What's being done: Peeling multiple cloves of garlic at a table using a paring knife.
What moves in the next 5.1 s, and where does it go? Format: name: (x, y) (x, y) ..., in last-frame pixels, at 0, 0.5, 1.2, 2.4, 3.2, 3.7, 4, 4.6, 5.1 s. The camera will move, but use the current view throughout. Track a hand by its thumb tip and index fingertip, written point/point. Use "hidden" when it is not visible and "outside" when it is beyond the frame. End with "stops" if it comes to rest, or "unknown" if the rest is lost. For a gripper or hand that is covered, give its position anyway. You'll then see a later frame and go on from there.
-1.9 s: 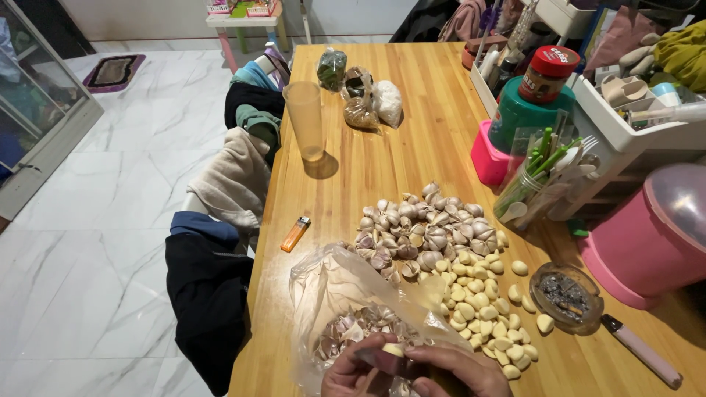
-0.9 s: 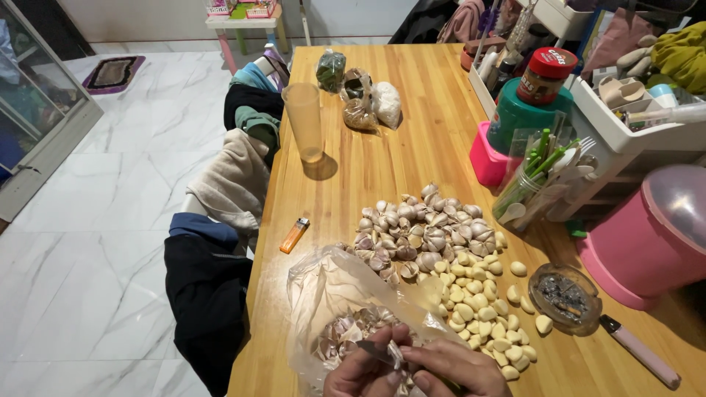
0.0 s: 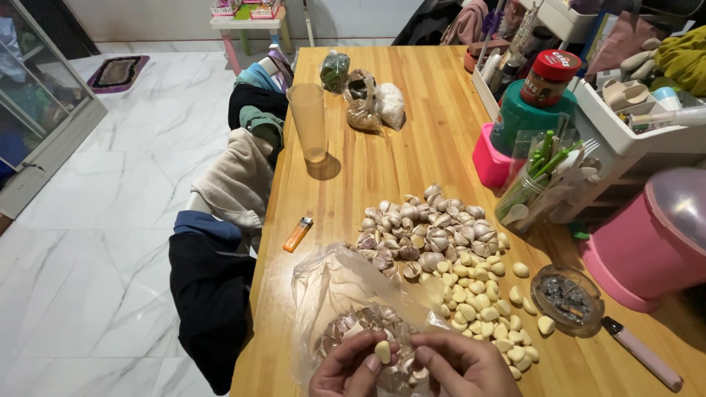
yellow-handled paring knife: (406, 345) (419, 334) (483, 309) (411, 258) (424, 254) (391, 264) (430, 273) (423, 320) (409, 336)
small garlic clove: (383, 352) (388, 331) (459, 306) hidden hidden hidden hidden hidden hidden
chunk of garlic cloves: hidden hidden hidden hidden hidden hidden (413, 273) (397, 351) (374, 346)
left hand: (371, 357)/(370, 337) (381, 358)/(373, 336) (396, 359)/(395, 340) (398, 353)/(393, 339) (384, 363)/(392, 345) (380, 380)/(388, 360) (386, 365)/(375, 329) (400, 372)/(388, 333) (366, 365)/(364, 324)
right hand: (423, 359)/(411, 342) (412, 349)/(404, 332) (469, 316)/(463, 301) (421, 287)/(424, 263) (435, 272)/(440, 262) (416, 280)/(406, 261) (417, 281)/(411, 267) (408, 363)/(393, 345) (413, 366)/(400, 345)

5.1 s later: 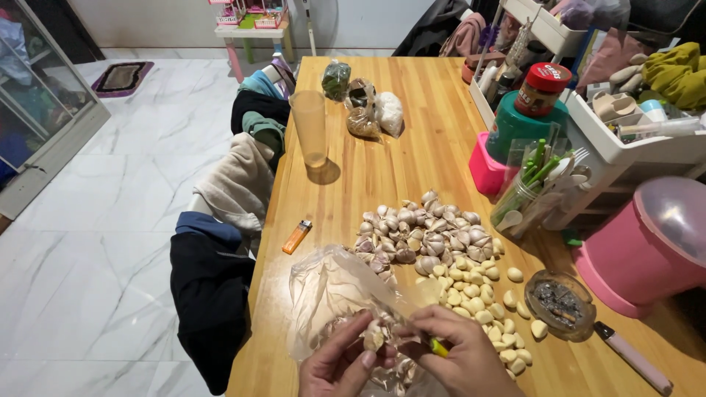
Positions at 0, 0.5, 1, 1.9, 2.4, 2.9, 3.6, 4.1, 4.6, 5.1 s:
yellow-handled paring knife: (410, 328) (419, 321) (397, 325) (389, 358) (382, 353) (402, 341) (403, 314) (384, 323) (385, 317) (396, 323)
chunk of garlic cloves: (376, 337) (389, 340) (384, 344) (385, 346) (383, 350) (394, 348) (384, 354) (372, 343) stops
left hand: (369, 355)/(367, 317) (373, 351)/(381, 327) (378, 353)/(372, 320) (378, 379)/(372, 337) (388, 379)/(384, 346) (399, 364)/(384, 332) (383, 362)/(377, 333) (373, 356)/(359, 328) (379, 363)/(362, 334) (380, 362)/(370, 336)
right hand: (414, 356)/(402, 337) (406, 350)/(392, 326) (419, 346)/(409, 320) (415, 372)/(400, 338) (407, 368)/(399, 342) (421, 350)/(406, 340) (424, 331)/(407, 322) (409, 343)/(399, 325) (413, 339)/(403, 327) (419, 348)/(415, 322)

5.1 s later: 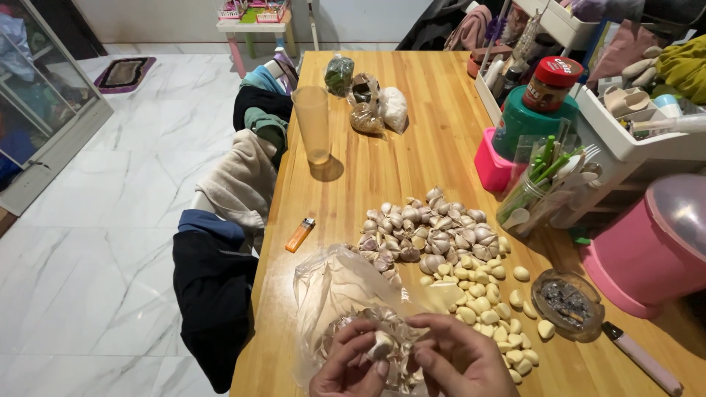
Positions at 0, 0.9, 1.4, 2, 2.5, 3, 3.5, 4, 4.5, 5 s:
yellow-handled paring knife: (399, 325) (411, 312) (401, 326) (384, 341) (395, 334) (415, 351) (422, 344) (474, 275) (394, 363) (389, 352)
left hand: (382, 364)/(372, 338) (384, 365)/(371, 333) (372, 358)/(357, 327) (380, 364)/(371, 338) stops
right hand: (422, 352)/(419, 324) (427, 334)/(416, 315) (414, 351)/(408, 307) (414, 363)/(398, 333) (421, 351)/(402, 340) (409, 382)/(403, 348) (418, 364)/(408, 338) (470, 296)/(482, 283) (415, 379)/(403, 341) (416, 373)/(406, 343)

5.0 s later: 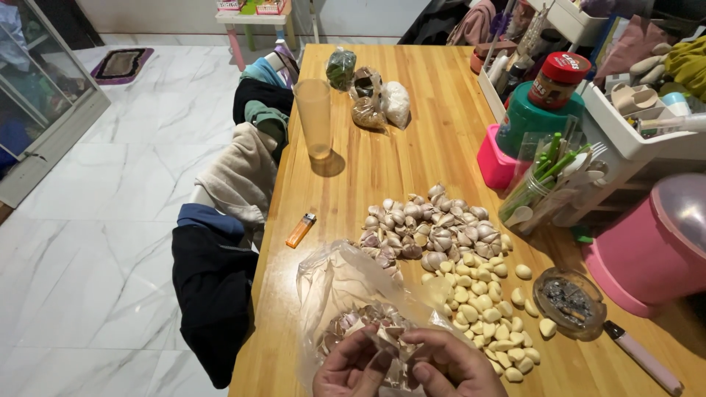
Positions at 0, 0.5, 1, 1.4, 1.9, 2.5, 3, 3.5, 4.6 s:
yellow-handled paring knife: (392, 348) (392, 349) (391, 349) (391, 341) (391, 348) (392, 350) (396, 344) (423, 335) (401, 320)
chunk of garlic cloves: (387, 336) (388, 337) (390, 339) (393, 346) (395, 341) (395, 342) (397, 338) (398, 352) (384, 339)
left hand: (383, 357)/(373, 332) (384, 360)/(373, 332) (384, 362)/(373, 335) (388, 362)/(376, 332) (387, 364)/(378, 336) (386, 362)/(376, 331) (395, 361)/(374, 320) (396, 367)/(387, 336) (377, 357)/(374, 322)
right hand: (419, 370)/(408, 340) (418, 371)/(408, 341) (420, 371)/(409, 339) (424, 366)/(418, 326) (419, 368)/(402, 335) (421, 371)/(402, 337) (421, 363)/(413, 337) (446, 345)/(427, 327) (425, 350)/(413, 320)

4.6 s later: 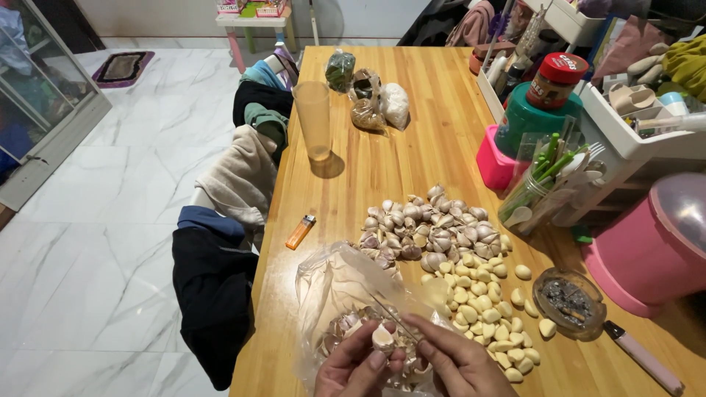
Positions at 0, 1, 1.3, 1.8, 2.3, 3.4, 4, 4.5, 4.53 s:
yellow-handled paring knife: (399, 320) (393, 367) (390, 350) (395, 363) (396, 365) (393, 361) (408, 334) (411, 325) (410, 325)
chunk of garlic cloves: (383, 339) (387, 350) (395, 347) (394, 347) (392, 349) (391, 349) (400, 356) (393, 349) (393, 349)
left hand: (376, 357)/(372, 322) (367, 348)/(383, 338) (384, 361)/(388, 325) (390, 362)/(391, 333) (388, 359)/(392, 338) (374, 360)/(392, 334) (391, 364)/(402, 336) (383, 358)/(393, 335) (382, 358)/(392, 335)
right hand: (423, 349)/(412, 320) (424, 379)/(413, 345) (419, 374)/(408, 342) (423, 380)/(409, 339) (425, 383)/(410, 345) (422, 381)/(408, 348) (438, 360)/(421, 342) stops

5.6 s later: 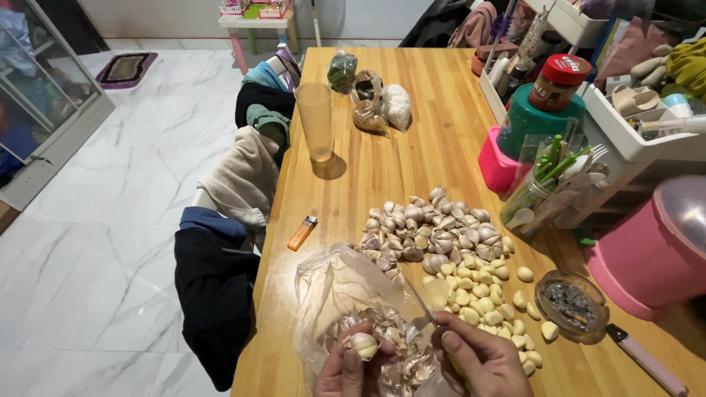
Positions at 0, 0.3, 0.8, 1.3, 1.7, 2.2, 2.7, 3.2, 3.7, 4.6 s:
yellow-handled paring knife: (426, 311) (406, 337) (393, 330) (389, 334) (403, 338) (392, 347) (395, 357) (391, 342) (393, 334) (405, 334)
chunk of garlic cloves: (362, 345) (359, 345) (366, 343) (362, 344) (364, 344) (375, 344) (385, 343) (389, 347) (393, 343) (396, 351)
left hand: (352, 353)/(365, 330) (347, 353)/(360, 330) (355, 351)/(361, 329) (349, 351)/(358, 329) (351, 348)/(361, 329) (365, 351)/(360, 324) (381, 368)/(372, 337) (386, 361)/(381, 331) (382, 358)/(378, 330) (392, 364)/(388, 335)
right hand: (450, 340)/(435, 316) (426, 345)/(414, 325) (418, 352)/(416, 337) (417, 358)/(408, 340) (420, 356)/(419, 340) (422, 371)/(412, 341) (417, 376)/(409, 342) (419, 368)/(408, 331) (424, 363)/(406, 326) (433, 357)/(418, 338)

